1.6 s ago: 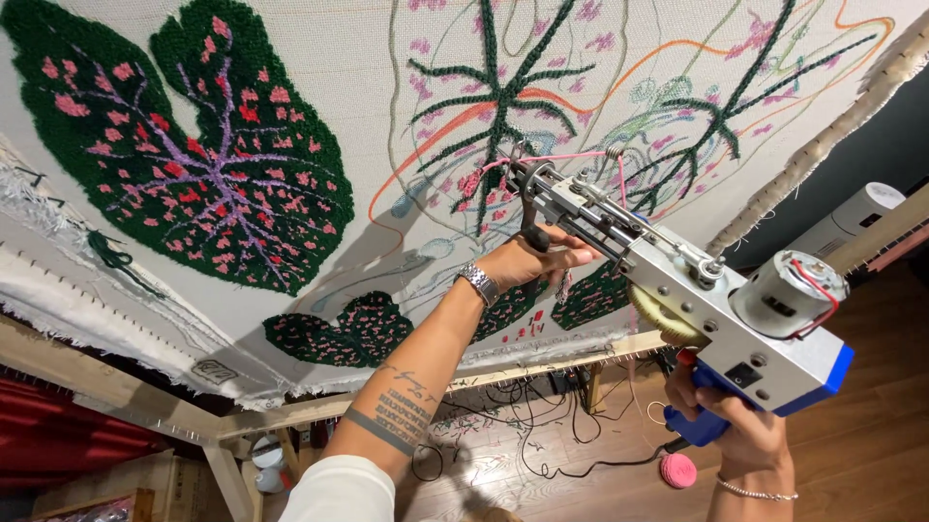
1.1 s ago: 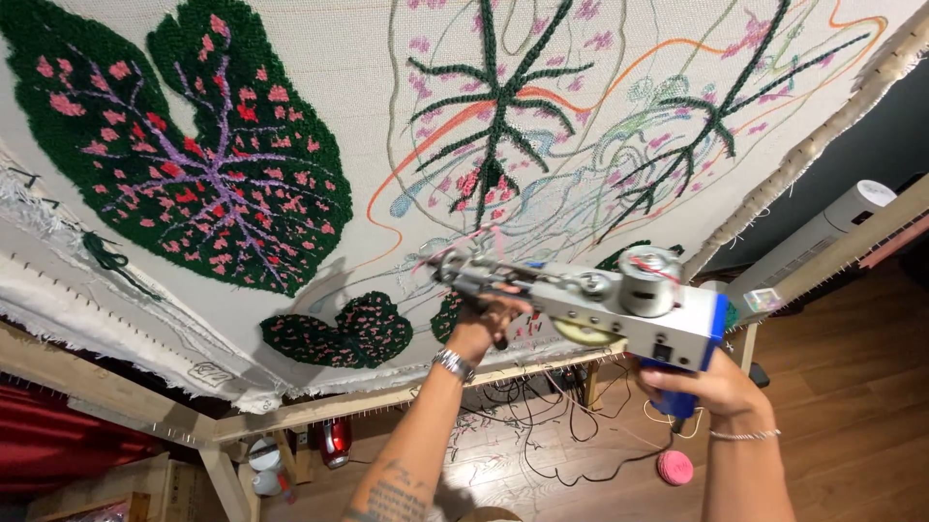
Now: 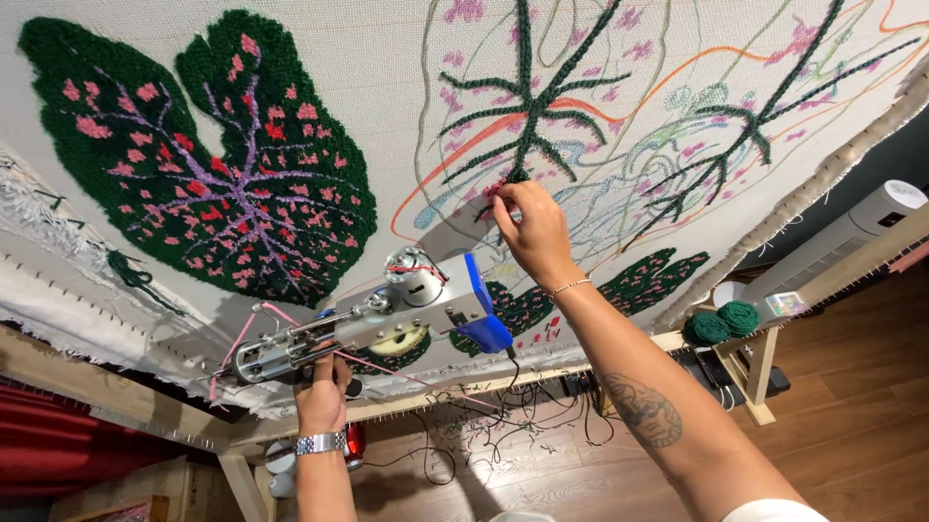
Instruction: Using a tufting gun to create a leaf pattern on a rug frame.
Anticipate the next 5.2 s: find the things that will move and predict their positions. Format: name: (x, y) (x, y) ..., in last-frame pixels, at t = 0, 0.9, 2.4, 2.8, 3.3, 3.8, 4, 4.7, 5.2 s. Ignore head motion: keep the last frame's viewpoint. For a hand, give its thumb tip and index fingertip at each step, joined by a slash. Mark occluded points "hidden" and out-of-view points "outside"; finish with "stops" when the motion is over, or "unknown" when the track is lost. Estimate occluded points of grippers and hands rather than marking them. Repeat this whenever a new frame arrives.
silver and blue tufting gun: (389, 319) (399, 343) (425, 365) (427, 368) (424, 373) (461, 362) (500, 367) (353, 304) (449, 320)
pink yarn strand: (370, 365) (443, 404) (466, 413) (465, 419) (466, 423) (369, 319) (500, 438) (587, 395) (608, 356)
left hand: (326, 347)/(333, 344) (341, 360)/(345, 376) (358, 376)/(354, 374) (360, 379)/(357, 375) (357, 384)/(359, 377) (409, 366)/(407, 363) (450, 365)/(443, 343) (315, 328)/(319, 318) (396, 312)/(393, 305)
right hand: (495, 200)/(501, 196) (499, 186)/(506, 182) (508, 223)/(507, 223) (489, 202)/(500, 204) (489, 269)/(510, 275) (503, 341)/(480, 336) (492, 439)/(484, 430) (794, 450)/(780, 464) unknown

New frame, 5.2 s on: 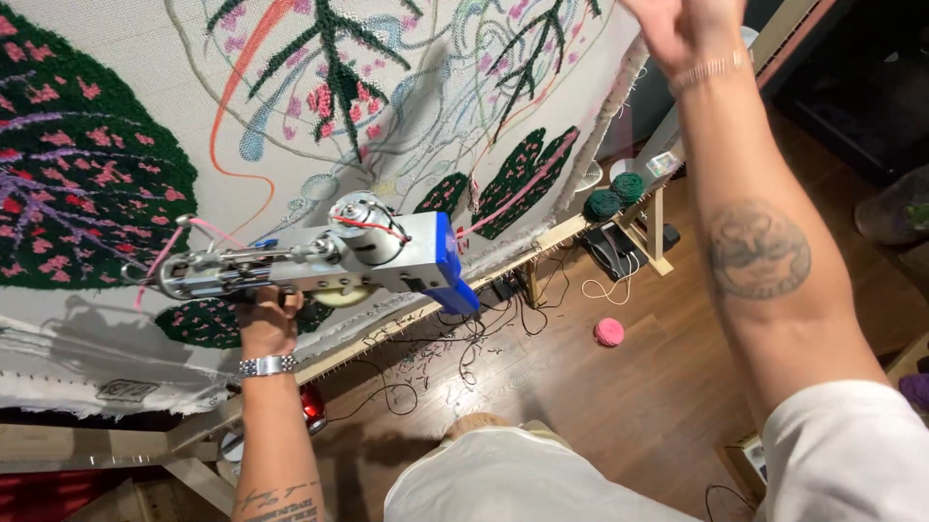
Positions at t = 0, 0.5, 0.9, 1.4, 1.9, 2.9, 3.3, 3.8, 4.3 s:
silver and blue tufting gun: (331, 265) (314, 280) (341, 266) (418, 239) (467, 225) (493, 215) (476, 215) (473, 212) (429, 216)
pink yarn strand: (501, 262) (469, 128) (357, 338) (362, 314) (390, 299) (400, 296) (398, 281) (393, 282) (391, 261)
left hand: (271, 271)/(265, 265) (251, 284)/(250, 279) (268, 284)/(273, 285) (336, 268)/(341, 263) (384, 255)/(401, 245) (403, 229)/(412, 234) (390, 222)/(398, 243) (386, 218)/(394, 236) (360, 199)/(367, 217)

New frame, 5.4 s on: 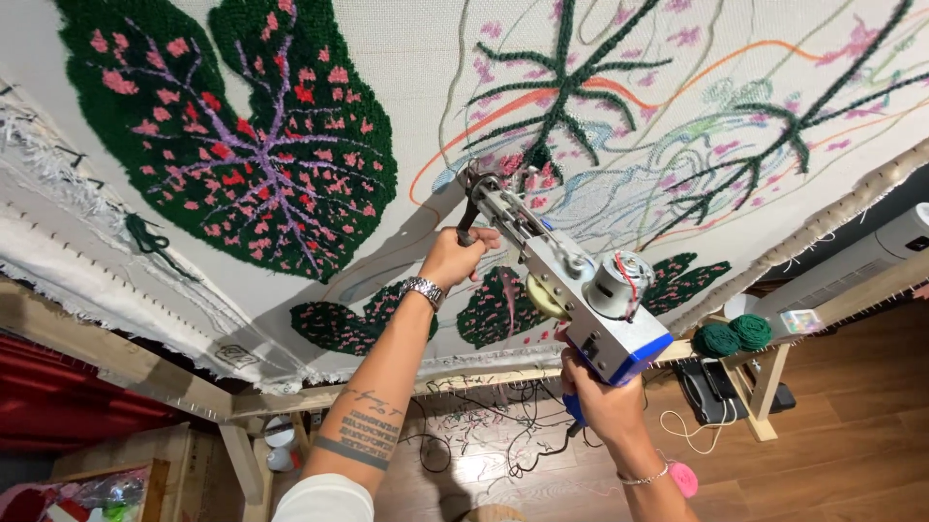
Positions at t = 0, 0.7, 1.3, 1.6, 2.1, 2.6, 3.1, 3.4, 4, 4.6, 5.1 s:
silver and blue tufting gun: (569, 283) (639, 311) (667, 312) (668, 309) (646, 312) (637, 308) (631, 305) (620, 299) (591, 292) (573, 283) (582, 279)
pink yarn strand: (509, 304) (524, 335) (534, 331) (530, 340) (527, 340) (521, 339) (520, 338) (517, 337) (503, 326) (502, 313) (524, 306)
left hand: (484, 241)/(497, 237) (544, 283)/(558, 282) (552, 288)/(573, 286) (558, 295)/(572, 296) (550, 296)/(563, 297) (543, 295)/(554, 296) (537, 291)/(551, 288) (532, 287)/(547, 285) (526, 265)/(529, 268) (505, 248)/(512, 254) (505, 244)/(509, 243)
right hand: (567, 358)/(566, 340) (650, 396)/(650, 379) (676, 396)/(673, 382) (676, 396)/(662, 372) (666, 395)/(661, 376) (652, 391)/(635, 360) (645, 386)/(629, 355) (635, 380)/(617, 350) (597, 367)/(594, 351) (575, 358)/(568, 343) (584, 357)/(578, 341)

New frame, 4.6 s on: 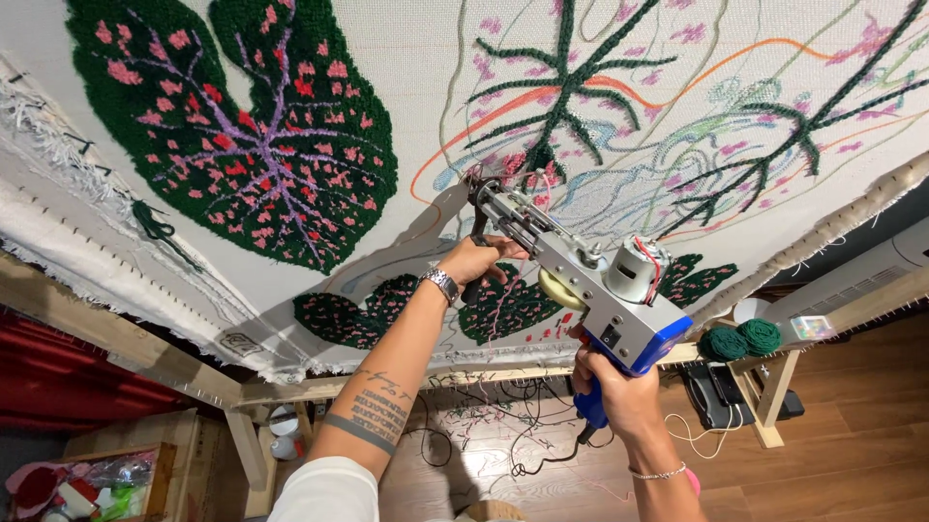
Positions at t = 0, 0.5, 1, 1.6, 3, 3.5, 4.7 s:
silver and blue tufting gun: (584, 278) (592, 275) (630, 302) (695, 308) (697, 309) (689, 313) (678, 314)
pink yarn strand: (511, 307) (534, 301) (533, 318) (561, 315) (579, 322) (569, 315) (564, 319)
left hand: (516, 242)/(522, 249) (517, 239)/(520, 237) (551, 277)/(554, 271) (544, 247)/(542, 252) (479, 228)/(473, 225) (501, 241)/(491, 233) (480, 190)/(473, 186)
right hand: (583, 353)/(577, 338) (593, 352)/(587, 336) (647, 388)/(642, 366) (700, 400)/(697, 372) (705, 402)/(707, 376) (703, 408)/(703, 383) (694, 409)/(691, 382)

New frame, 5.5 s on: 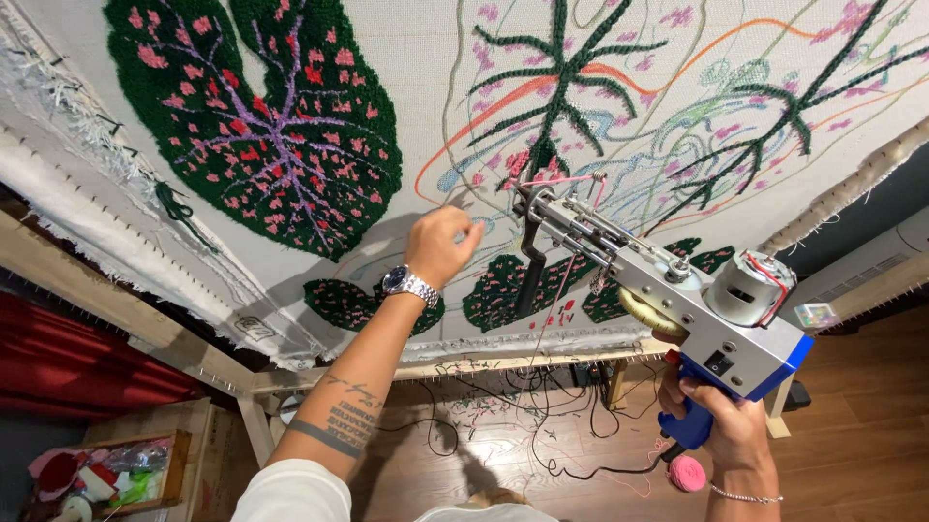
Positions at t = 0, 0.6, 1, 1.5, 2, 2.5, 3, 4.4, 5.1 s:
silver and blue tufting gun: (668, 297) (673, 303) (660, 300) (644, 297) (651, 294) (653, 294) (652, 294) (627, 270) (589, 257)
pink yarn strand: (553, 304) (556, 306) (541, 321) (526, 319) (533, 319) (534, 319) (533, 318) (521, 314) (511, 293)
left hand: (484, 230)/(471, 237) (491, 237)/(482, 237) (560, 288)/(568, 272) (554, 269)/(559, 257) (542, 278)/(559, 277) (546, 276)/(562, 267) (553, 274)/(560, 273) (546, 265)/(550, 265) (531, 238)/(528, 241)
right hand: (689, 388)/(682, 363) (694, 394)/(683, 368) (693, 388)/(677, 361) (661, 373)/(650, 356) (668, 370)/(654, 347) (669, 369)/(655, 348) (670, 369)/(659, 349) (644, 346)/(628, 319) (594, 331)/(588, 307)

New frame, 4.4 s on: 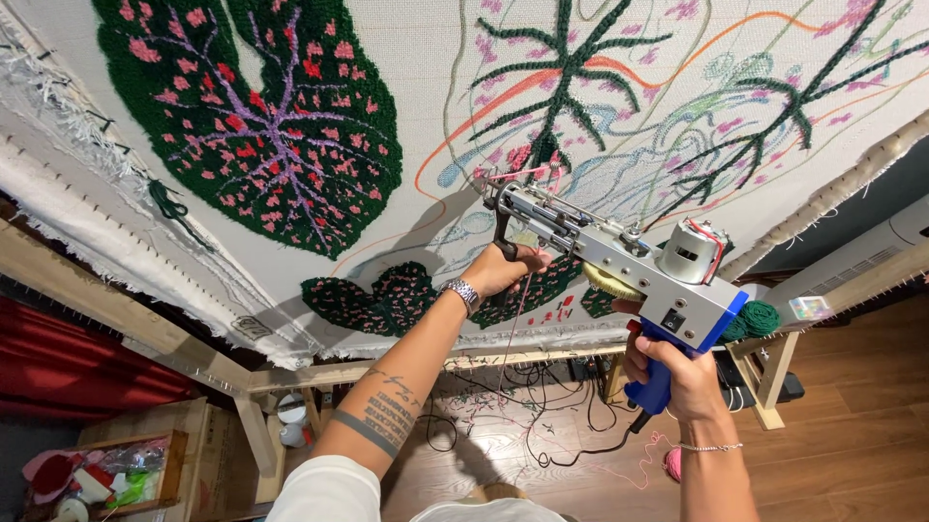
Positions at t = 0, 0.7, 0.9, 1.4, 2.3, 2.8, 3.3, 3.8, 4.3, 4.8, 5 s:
silver and blue tufting gun: (624, 267) (586, 254) (578, 251) (589, 247) (662, 274) (667, 273) (656, 273) (629, 264) (621, 261) (602, 249) (586, 249)
pink yarn strand: (518, 312) (508, 290) (501, 286) (511, 284) (552, 304) (549, 304) (538, 305) (525, 307) (520, 309) (519, 298) (513, 290)
left hand: (543, 262)/(547, 263) (527, 235)/(525, 238) (522, 231)/(513, 230) (523, 224)/(524, 221) (569, 252)/(579, 251) (561, 255)/(577, 250) (561, 263)/(573, 259) (545, 264)/(551, 267) (551, 265)/(540, 274) (532, 242)/(539, 240) (532, 236)/(529, 238)
right hand: (642, 343)/(625, 316) (591, 329)/(585, 304) (584, 326)/(579, 312) (589, 322)/(583, 308) (685, 360)/(685, 335) (687, 362)/(678, 327) (677, 361)/(666, 331) (651, 348)/(641, 323) (645, 343)/(635, 326) (614, 333)/(601, 307) (596, 330)/(586, 305)

